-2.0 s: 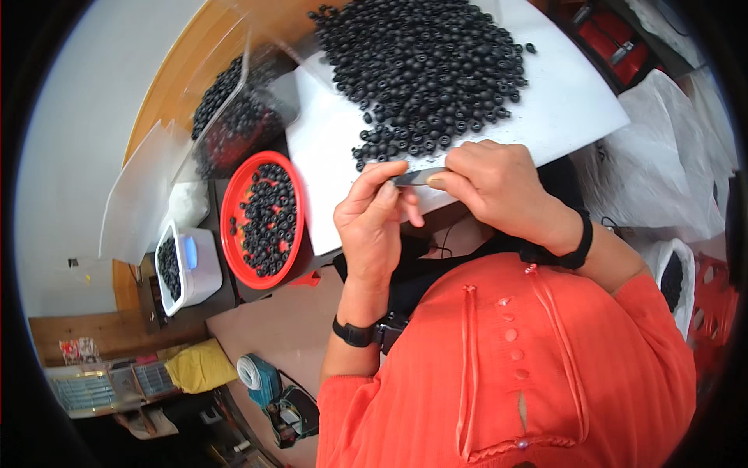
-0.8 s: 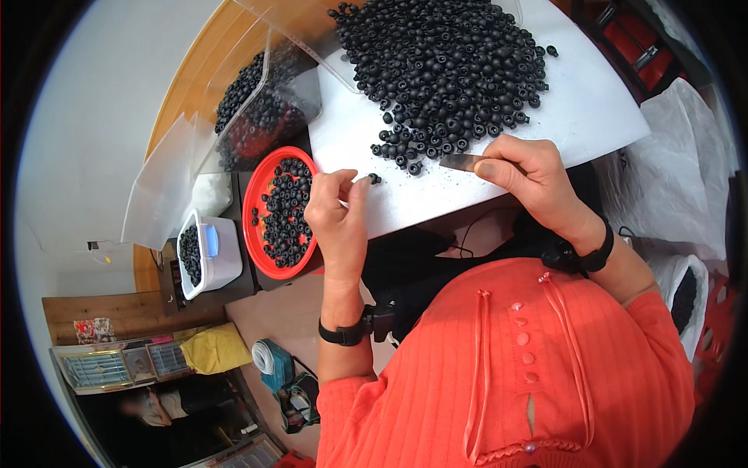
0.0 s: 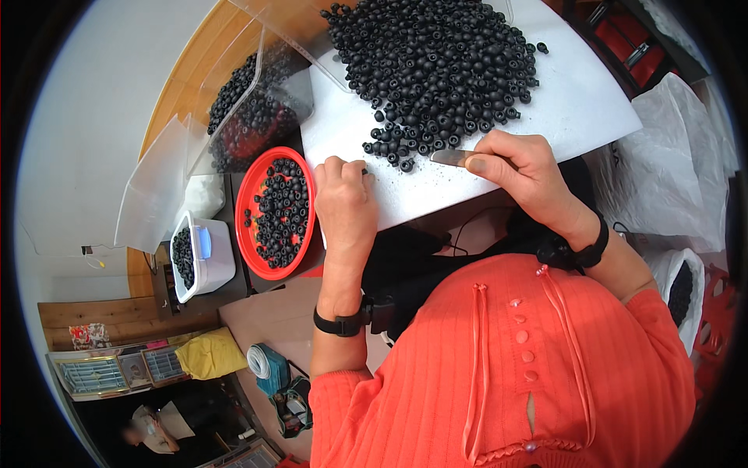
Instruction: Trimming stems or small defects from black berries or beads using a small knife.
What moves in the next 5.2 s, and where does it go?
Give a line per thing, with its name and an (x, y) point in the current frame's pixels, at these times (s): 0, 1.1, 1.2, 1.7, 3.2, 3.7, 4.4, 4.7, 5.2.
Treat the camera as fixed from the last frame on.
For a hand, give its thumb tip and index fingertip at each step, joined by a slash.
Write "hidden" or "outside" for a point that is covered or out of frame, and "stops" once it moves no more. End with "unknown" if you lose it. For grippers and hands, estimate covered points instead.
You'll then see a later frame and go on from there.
small knife: (457, 158) (430, 166) (431, 167) (430, 164) (431, 171) (458, 153) stops
black bead: (363, 172) (398, 178) (399, 176) (402, 176) (402, 179) (256, 199) hidden hidden hidden
left hand: (361, 175)/(360, 167) (385, 175)/(402, 153) (386, 175)/(403, 152) (395, 178)/(403, 151) (397, 180)/(409, 159) (255, 203)/(250, 184) (399, 186)/(401, 179) (393, 194)/(383, 187) (387, 178)/(386, 171)
right hand: (470, 164)/(475, 166) (442, 170)/(472, 173) (442, 172)/(472, 173) (442, 170)/(470, 172) (444, 174)/(470, 177) (472, 157)/(478, 164) (474, 163)/(474, 165) stops

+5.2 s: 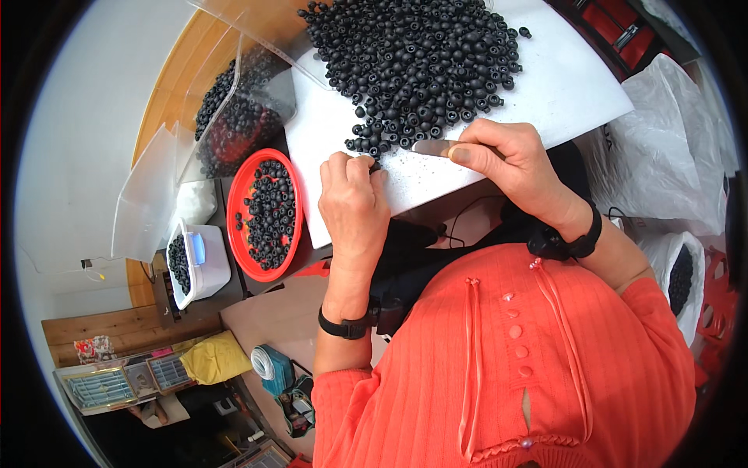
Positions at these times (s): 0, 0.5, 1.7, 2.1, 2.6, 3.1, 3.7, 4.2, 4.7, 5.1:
small knife: (439, 147) (428, 144) (410, 156) (410, 159) (412, 163) (412, 160) (426, 147) stops
black bead: (375, 167) (366, 175) (378, 169) (378, 170) (379, 172) (377, 171) (319, 182) hidden hidden hidden
black bead: (349, 144) (349, 144) (349, 144) (349, 144) (349, 144) (349, 144) (349, 144) (350, 147) (352, 173) (351, 173)
left hand: (372, 173)/(370, 166) (367, 176)/(364, 164) (380, 171)/(382, 144) (380, 173)/(385, 146) (380, 172)/(389, 154) (380, 173)/(386, 149) (321, 189)/(323, 166) (345, 158)/(345, 140) (353, 184)/(350, 167) (352, 182)/(349, 167)
right hand: (453, 155)/(458, 156) (445, 152)/(457, 153) (422, 163)/(450, 159) (424, 164)/(450, 161) (424, 170)/(452, 166) (425, 165)/(454, 163) (438, 154)/(461, 158) (446, 153)/(460, 158) stops

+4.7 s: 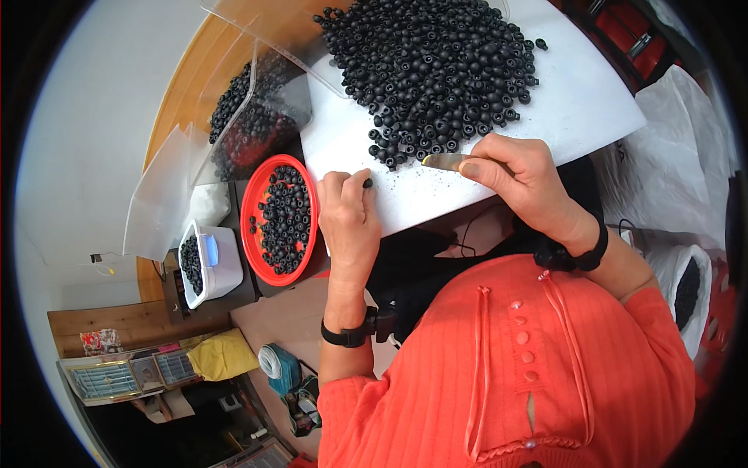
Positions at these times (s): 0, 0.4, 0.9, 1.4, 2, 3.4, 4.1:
small knife: (449, 161) (444, 159) (437, 162) (434, 166) (426, 170) hidden (433, 168)
black bead: (367, 183) (367, 182) (386, 178) (399, 177) (390, 181) (400, 179) (403, 178)
left hand: (367, 193)/(364, 176) (367, 191)/(364, 177) (384, 185)/(383, 171) (392, 183)/(397, 171) (386, 189)/(389, 169) (394, 184)/(403, 157) (396, 184)/(405, 158)
right hand: (462, 170)/(472, 170) (462, 169)/(471, 169) (457, 169)/(466, 166) (449, 174)/(473, 173) (443, 173)/(465, 172) unknown

